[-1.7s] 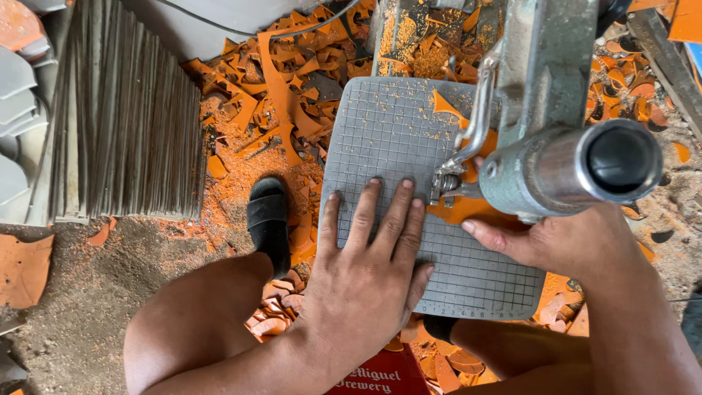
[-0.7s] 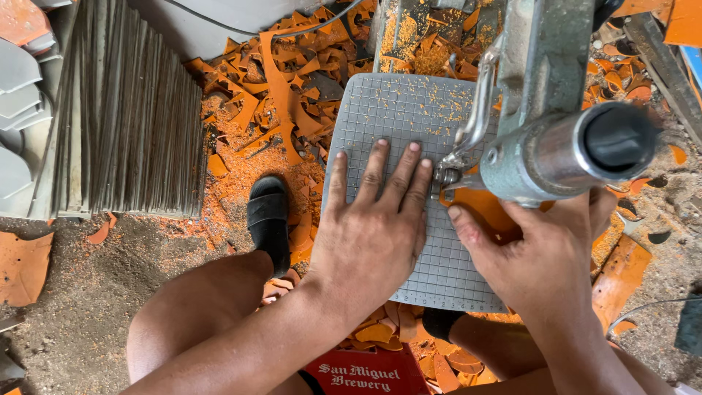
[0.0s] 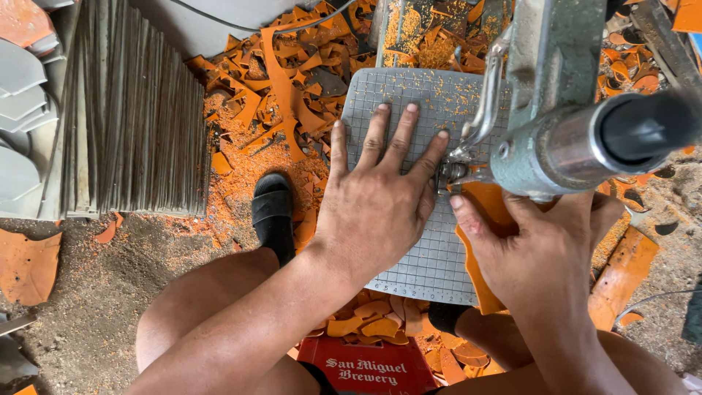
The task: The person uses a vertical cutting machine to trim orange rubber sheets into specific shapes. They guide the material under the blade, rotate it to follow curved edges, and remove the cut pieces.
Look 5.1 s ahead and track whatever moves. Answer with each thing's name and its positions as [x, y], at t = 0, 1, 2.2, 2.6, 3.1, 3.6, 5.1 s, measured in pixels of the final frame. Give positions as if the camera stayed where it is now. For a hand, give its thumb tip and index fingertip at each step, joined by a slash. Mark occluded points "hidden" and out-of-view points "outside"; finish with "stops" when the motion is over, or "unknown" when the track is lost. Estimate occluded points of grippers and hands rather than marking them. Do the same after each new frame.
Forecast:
large orange rubber sheet: [486, 225] [455, 263] [443, 244] [444, 237] [434, 222] [431, 210] [431, 161]
left hand: [427, 187]/[440, 135] [434, 343]/[414, 255] [433, 310]/[415, 219] [431, 300]/[417, 204] [423, 281]/[404, 219] [422, 266]/[411, 204] [401, 208]/[419, 164]
right hand: [449, 206]/[495, 181] [493, 314]/[485, 260] [482, 288]/[481, 240] [469, 279]/[477, 231] [461, 272]/[474, 225] [459, 257]/[479, 216] [471, 237]/[479, 204]

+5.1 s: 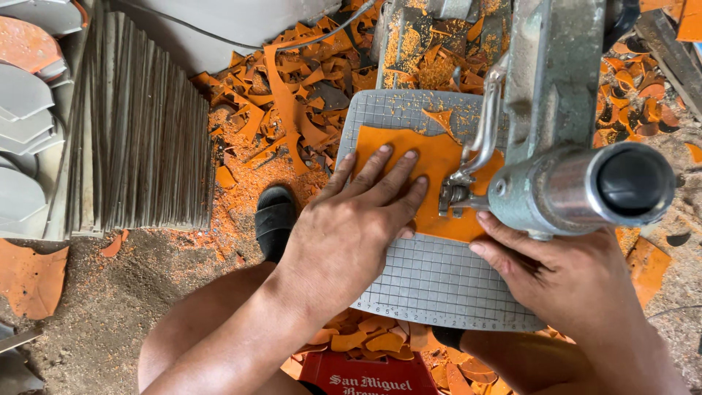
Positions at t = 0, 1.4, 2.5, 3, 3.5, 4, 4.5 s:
large orange rubber sheet: [433, 178] [435, 152] [457, 112] [372, 196] [357, 248] [358, 250] [359, 255]
left hand: [403, 226]/[420, 182] [409, 201]/[423, 148] [429, 143]/[456, 129] [357, 252]/[335, 228] [349, 315]/[359, 244] [383, 312]/[375, 248] [390, 318]/[369, 251]
right hand: [475, 255]/[483, 221] [504, 261]/[505, 249] [478, 252]/[488, 225] [479, 276]/[486, 242] [470, 270]/[485, 241] [469, 257]/[484, 237] [473, 258]/[484, 238]

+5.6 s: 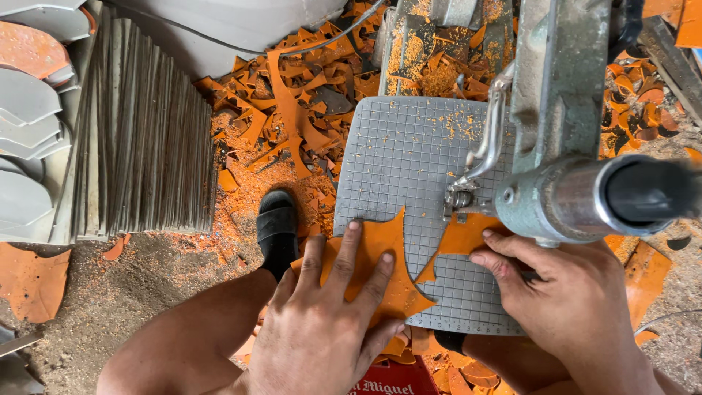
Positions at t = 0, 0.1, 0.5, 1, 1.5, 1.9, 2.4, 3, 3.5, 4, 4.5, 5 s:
large orange rubber sheet: [371, 263] [371, 261] [370, 259] [380, 241] [393, 204] [394, 196] [393, 181] [378, 239] [402, 222] [371, 234] [393, 216] [409, 198]
cut orange rubber piece: [466, 234] [465, 234] [463, 234] [460, 228] [471, 210] [481, 193] [482, 184] [496, 308] hidden hidden hidden hidden
thin orange rubber offcut: hidden hidden hidden hidden hidden hidden hidden [452, 200] [452, 200] [448, 252] hidden hidden
left hand: [402, 329]/[387, 259] [402, 328]/[388, 256] [404, 323]/[386, 256] [413, 304]/[395, 236] [423, 267]/[412, 202] [420, 259]/[411, 193] [415, 245]/[411, 174] [387, 303]/[373, 227] [359, 309]/[401, 214] [318, 292]/[367, 229] [351, 276]/[396, 209] [358, 253]/[412, 194]
right hand: [486, 259]/[492, 241] [488, 258]/[492, 240] [475, 261]/[487, 241] [477, 245]/[484, 225] [473, 231]/[493, 215] [472, 224]/[504, 201] [480, 216]/[502, 188] [500, 298]/[515, 276] [467, 253]/[475, 235] [490, 264]/[493, 248] [464, 257]/[468, 236] [460, 266]/[467, 238]

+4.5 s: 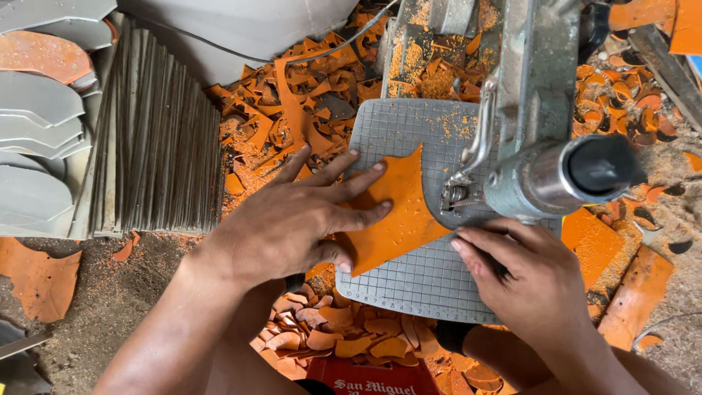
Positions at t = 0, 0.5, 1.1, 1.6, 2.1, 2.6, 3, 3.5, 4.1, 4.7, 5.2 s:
large orange rubber sheet: [393, 214] [408, 197] [407, 194] [405, 196] [411, 205] [415, 210] [412, 222] [425, 231] [426, 253] [453, 259] [459, 252]
left hand: [353, 272]/[396, 207] [360, 249]/[412, 193] [360, 244]/[409, 187] [367, 254]/[406, 189] [389, 277]/[399, 202] [412, 284]/[404, 205] [438, 293]/[414, 215] [437, 291]/[418, 213] [380, 291]/[398, 228] [389, 284]/[407, 243] [397, 286]/[412, 245]
right hand: [462, 254]/[466, 234] [458, 263]/[465, 236] [447, 281]/[460, 233] [454, 260]/[461, 222] [459, 251]/[466, 213] [462, 234]/[466, 203] [463, 231]/[463, 199] [471, 258]/[463, 234] [470, 290]/[475, 241] [488, 299]/[503, 275] [461, 309]/[488, 279]

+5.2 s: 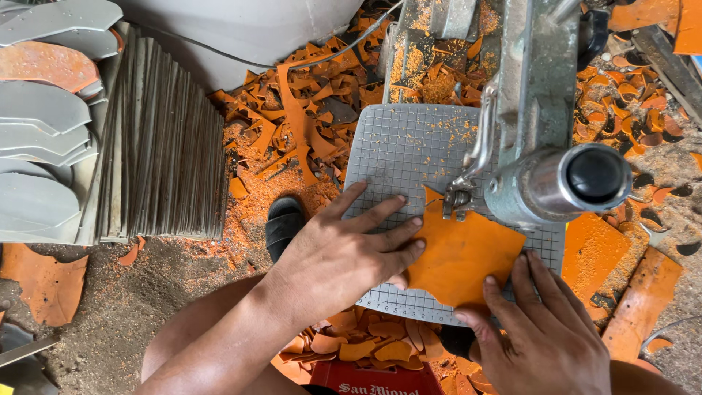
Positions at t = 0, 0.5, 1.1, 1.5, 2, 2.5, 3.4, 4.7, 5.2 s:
large orange rubber sheet: [463, 256] [463, 254] [460, 246] [461, 237] [459, 223] [458, 206] [444, 180] [429, 166] [430, 157]
left hand: [400, 290]/[415, 248] [407, 285]/[420, 242] [408, 277]/[419, 234] [408, 271]/[421, 225] [413, 257]/[424, 213] [423, 248]/[425, 201] [433, 237]/[423, 187] [385, 211]/[398, 189] [389, 209]/[393, 208]
right hand: [465, 313]/[492, 282] [484, 309]/[502, 278] [479, 298]/[500, 268] [475, 289]/[500, 258] [479, 272]/[499, 241] [490, 255]/[501, 225] [521, 223]/[506, 213] [505, 174]/[519, 161] [494, 185]/[498, 164]

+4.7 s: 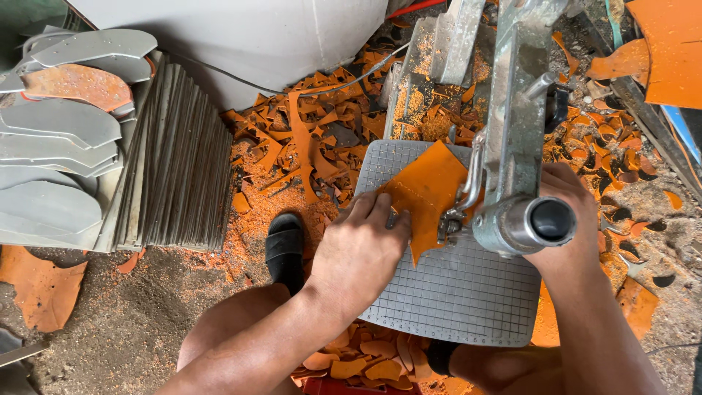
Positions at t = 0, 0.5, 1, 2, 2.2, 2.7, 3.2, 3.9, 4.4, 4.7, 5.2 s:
large orange rubber sheet: [426, 195] [427, 187] [431, 172] [501, 287] [485, 298] [473, 295] [472, 293] [469, 298] [469, 293] [472, 285] [476, 276]
small curved orange rubber piece: hidden hidden [425, 230] [417, 241] [426, 240] [428, 246] [427, 248] [430, 253] [429, 251] [429, 246] [428, 236]
left hand: [385, 234]/[397, 215] [388, 232]/[391, 231] [400, 221]/[405, 214] [403, 265]/[401, 237] [416, 266]/[410, 240] [418, 278]/[412, 253] [417, 275]/[414, 248] [411, 276]/[413, 252] [416, 273]/[414, 248] [411, 265]/[415, 244] [414, 258]/[415, 234]
right hand: [493, 206]/[505, 195] [484, 215]/[488, 196] [479, 212]/[496, 176] [482, 285]/[519, 259] [462, 327]/[499, 272] [453, 326]/[481, 270] [450, 318]/[478, 264] [448, 333]/[478, 272] [451, 318]/[480, 267] [454, 311]/[482, 259] [454, 296]/[480, 256]

